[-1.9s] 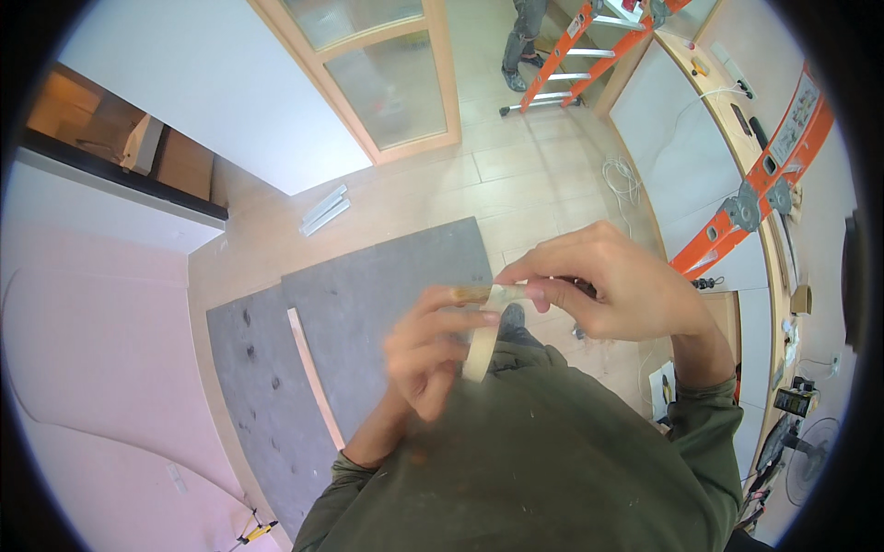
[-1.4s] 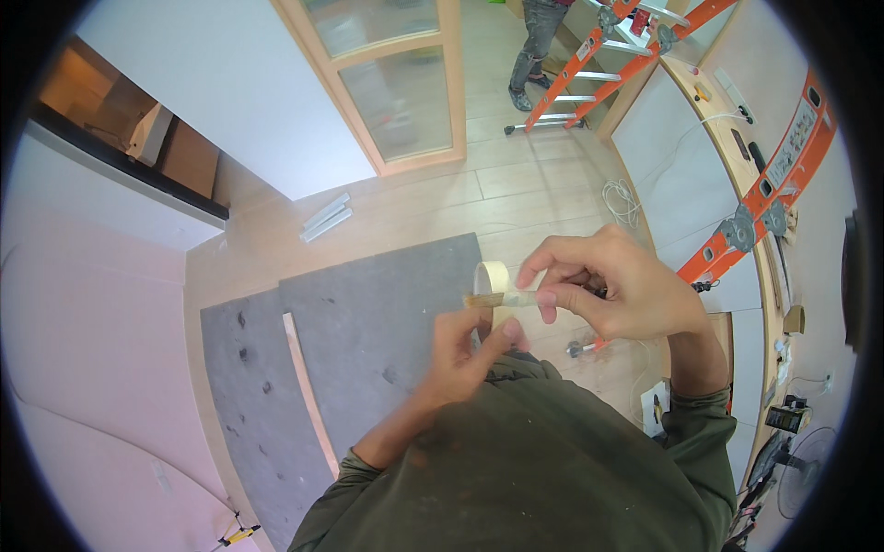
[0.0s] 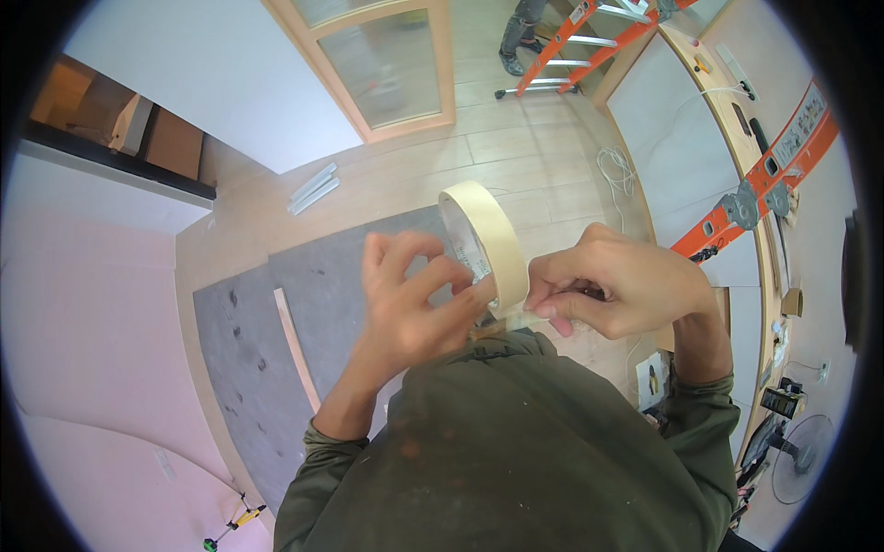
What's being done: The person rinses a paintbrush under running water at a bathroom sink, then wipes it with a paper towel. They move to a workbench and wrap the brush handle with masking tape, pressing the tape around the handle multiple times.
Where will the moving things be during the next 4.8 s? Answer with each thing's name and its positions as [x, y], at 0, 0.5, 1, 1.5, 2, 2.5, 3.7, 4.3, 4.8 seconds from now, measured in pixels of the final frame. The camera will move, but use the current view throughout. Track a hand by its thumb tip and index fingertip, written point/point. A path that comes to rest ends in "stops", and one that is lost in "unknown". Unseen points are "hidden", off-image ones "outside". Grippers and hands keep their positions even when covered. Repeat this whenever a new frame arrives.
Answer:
small paintbrush: [522, 319] [517, 292] [497, 287] [476, 278] [481, 328] [490, 349] [498, 353] [551, 304] [489, 312]
roll of masking tape: [483, 246] [492, 367] [467, 365] [440, 275] [414, 241] [427, 239] [444, 282] [471, 276] [485, 358]
left hand: [468, 301]/[491, 279] [482, 330]/[508, 304] [469, 394]/[482, 372] [450, 321]/[451, 314] [418, 304]/[439, 263] [444, 274]/[465, 262] [472, 353]/[474, 329] [477, 349]/[469, 333] [451, 358]/[484, 354]
right hand: [563, 308]/[547, 313] [540, 288]/[539, 295] [533, 277]/[519, 280] [508, 278]/[458, 269] [499, 334]/[469, 324] [507, 363]/[495, 345] [518, 353]/[520, 348] [522, 321]/[512, 324] [512, 302]/[512, 308]

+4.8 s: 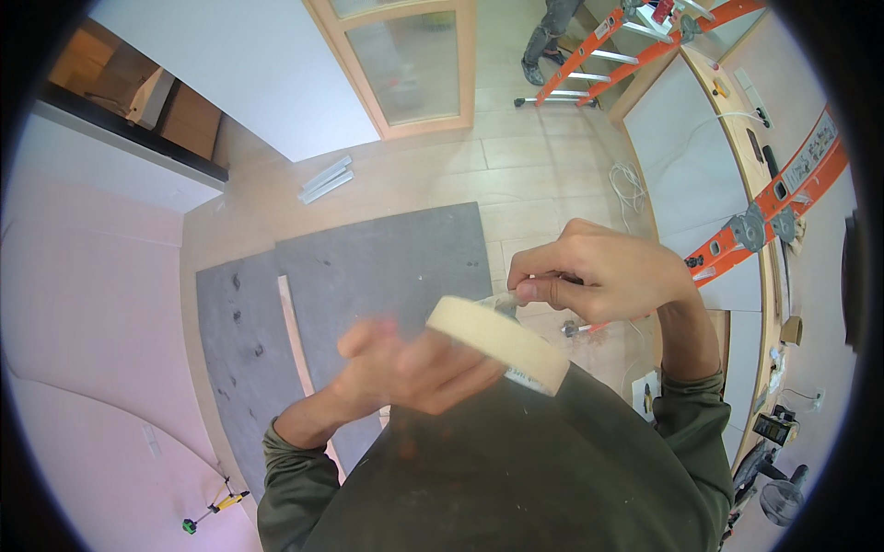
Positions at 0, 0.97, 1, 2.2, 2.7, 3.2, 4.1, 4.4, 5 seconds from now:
small paintbrush: [506, 299] [477, 264] [477, 263] [474, 272] [487, 298] [496, 285] [514, 264] [520, 283] [491, 329]
roll of masking tape: [497, 345] [447, 359] [446, 359] [453, 231] [466, 261] [477, 305] [482, 288] [481, 328] [460, 368]
left hand: [464, 343]/[497, 341] [452, 336]/[472, 322] [454, 336]/[476, 321] [454, 311]/[435, 244] [463, 314]/[473, 287] [458, 299]/[471, 281] [486, 300]/[476, 256] [490, 310]/[485, 296] [471, 342]/[461, 341]
right hand: [529, 291]/[528, 298] [488, 259]/[473, 265] [488, 260]/[473, 265] [494, 291]/[492, 266] [502, 317]/[505, 288] [510, 301]/[504, 275] [507, 284]/[500, 256] [512, 309]/[515, 279] [495, 342]/[500, 321]

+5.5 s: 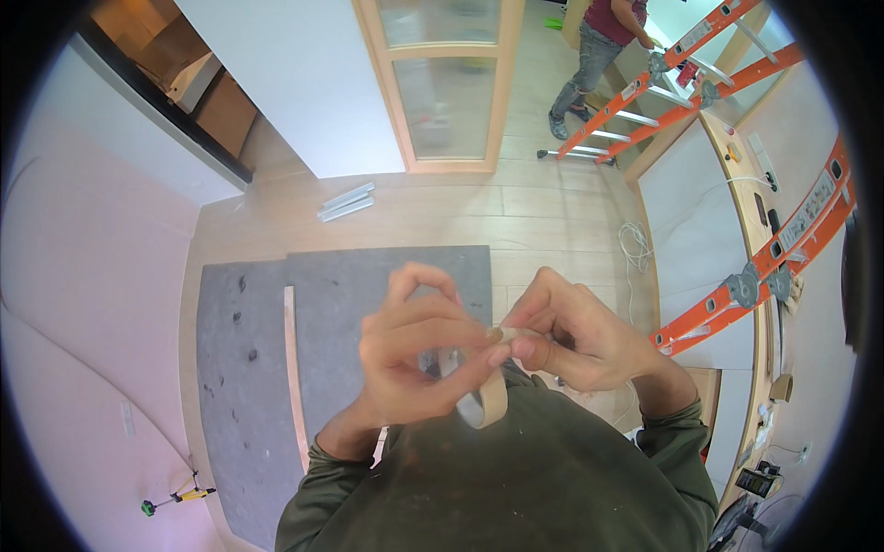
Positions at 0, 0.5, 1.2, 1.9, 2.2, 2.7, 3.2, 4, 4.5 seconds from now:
small paintbrush: [507, 335] [493, 316] [469, 273] [508, 260] [494, 233] [489, 220] [487, 187] [493, 252] [483, 231]
roll of masking tape: [479, 392] [467, 378] [433, 286] [418, 246] [412, 224] [407, 239] [402, 254] [386, 291] [392, 303]
left hand: [490, 348]/[484, 340] [468, 322]/[465, 325] [449, 296]/[451, 271] [444, 270]/[451, 253] [439, 246]/[450, 228] [429, 229]/[439, 196] [437, 219]/[440, 197] [453, 256]/[453, 253] [443, 266]/[445, 255]
right hand: [511, 348]/[516, 324] [498, 325]/[496, 312] [481, 277]/[475, 275] [492, 266]/[496, 249] [491, 253]/[490, 236] [490, 235]/[483, 222] [477, 201]/[489, 187] [507, 253]/[486, 255] [492, 240]/[479, 236]

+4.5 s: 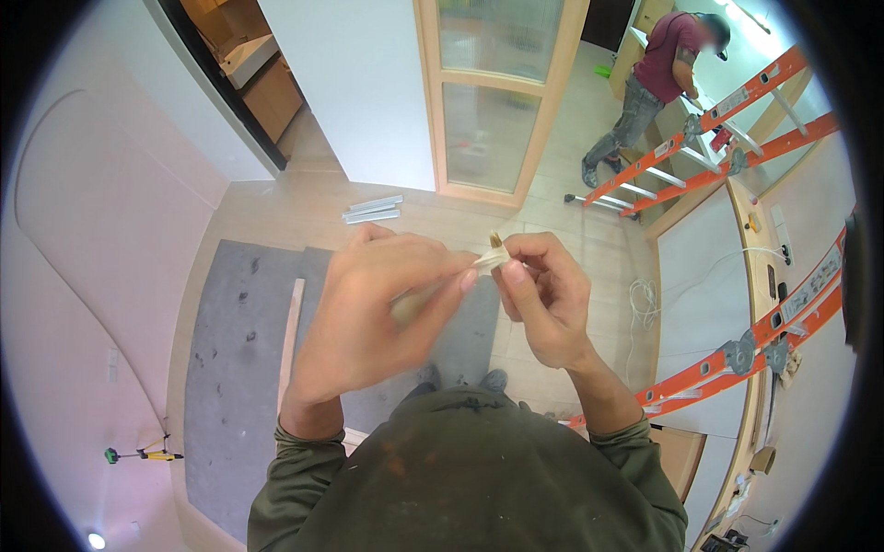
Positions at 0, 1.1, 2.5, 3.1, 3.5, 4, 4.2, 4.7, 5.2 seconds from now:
small paintbrush: [501, 257] [511, 269] [517, 269] [503, 278] [498, 271] [499, 268] [496, 271] [495, 288] [512, 299]
roll of masking tape: [412, 304] [427, 295] [445, 289] [428, 293] [422, 290] [420, 292] [418, 286] [404, 313] [406, 331]
left hand: [462, 280]/[466, 271] [488, 272]/[500, 256] [498, 281]/[497, 262] [491, 284]/[491, 265] [483, 275]/[486, 258] [480, 268]/[484, 254] [481, 273]/[484, 259] [464, 282]/[475, 271] [470, 293]/[479, 290]
right hand: [508, 266]/[498, 261] [521, 263]/[492, 264] [527, 267]/[518, 254] [503, 294]/[506, 273] [503, 279]/[493, 263] [502, 274]/[494, 263] [506, 274]/[491, 270] [497, 303]/[498, 288] [511, 306]/[497, 292]

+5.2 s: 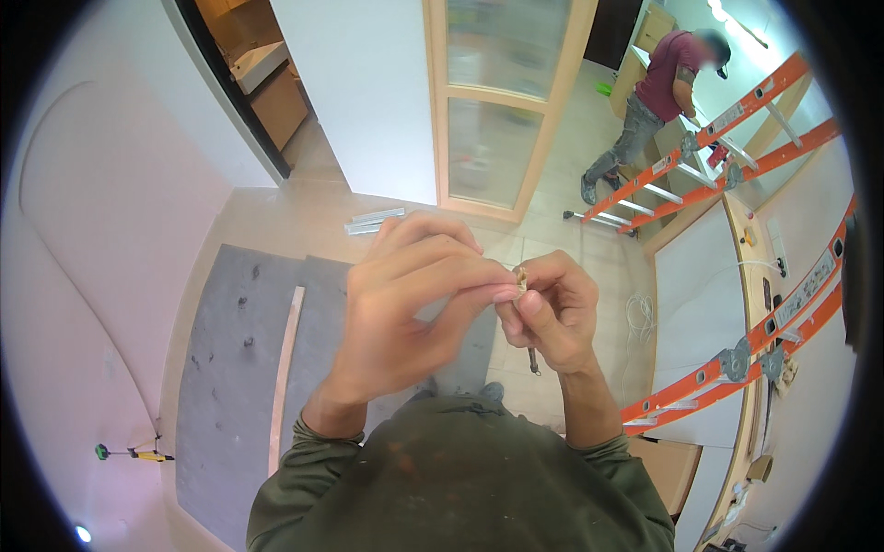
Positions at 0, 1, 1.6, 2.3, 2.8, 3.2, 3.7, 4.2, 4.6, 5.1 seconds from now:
small paintbrush: [522, 290] [514, 270] [521, 265] [514, 263] [531, 255] [531, 254] [540, 245] [597, 269] [622, 275] [627, 276]
roll of masking tape: [425, 317] [448, 282] [447, 279] [474, 298] [518, 296] [519, 298] [494, 278] [531, 294] [579, 324] [600, 298]
left hand: [485, 284]/[494, 279] [500, 270]/[501, 259] [501, 270]/[501, 260] [500, 260]/[497, 249] [521, 266]/[517, 248] [529, 274]/[527, 262] [523, 257]/[533, 249] [527, 262]/[526, 261] [582, 283]/[574, 281] [605, 284]/[613, 262]
right hand: [521, 296]/[509, 284] [507, 277]/[515, 253] [523, 278]/[524, 261] [515, 277]/[523, 264] [540, 257]/[540, 248] [537, 264]/[543, 259] [537, 242]/[538, 248] [606, 243]/[592, 245] [620, 283]/[635, 247] [622, 280]/[631, 249]

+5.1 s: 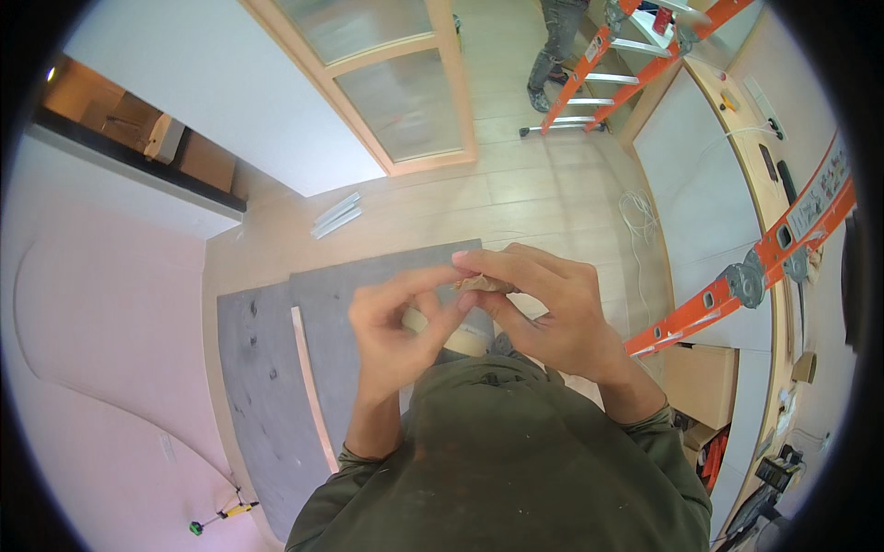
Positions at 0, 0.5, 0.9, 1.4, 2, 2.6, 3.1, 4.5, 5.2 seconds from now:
small paintbrush: [486, 284] [439, 149] [418, 115] [433, 129] [460, 195] [467, 194] [476, 206] [508, 190] [487, 179]
roll of masking tape: [450, 328] [425, 187] [400, 147] [409, 148] [433, 206] [440, 213] [446, 221] [439, 212] [486, 222]
left hand: [463, 300]/[459, 269] [436, 162]/[442, 136] [413, 127]/[419, 116] [425, 139]/[435, 113] [442, 195]/[444, 174] [458, 208]/[471, 180] [460, 219]/[472, 194] [456, 174]/[488, 146] [483, 164]/[500, 177]
right hand: [479, 293]/[464, 255] [447, 161]/[444, 142] [416, 132]/[413, 112] [441, 142]/[449, 121] [452, 198]/[452, 177] [473, 194]/[465, 188] [480, 192]/[463, 200] [505, 196]/[501, 184] [487, 221]/[508, 200]

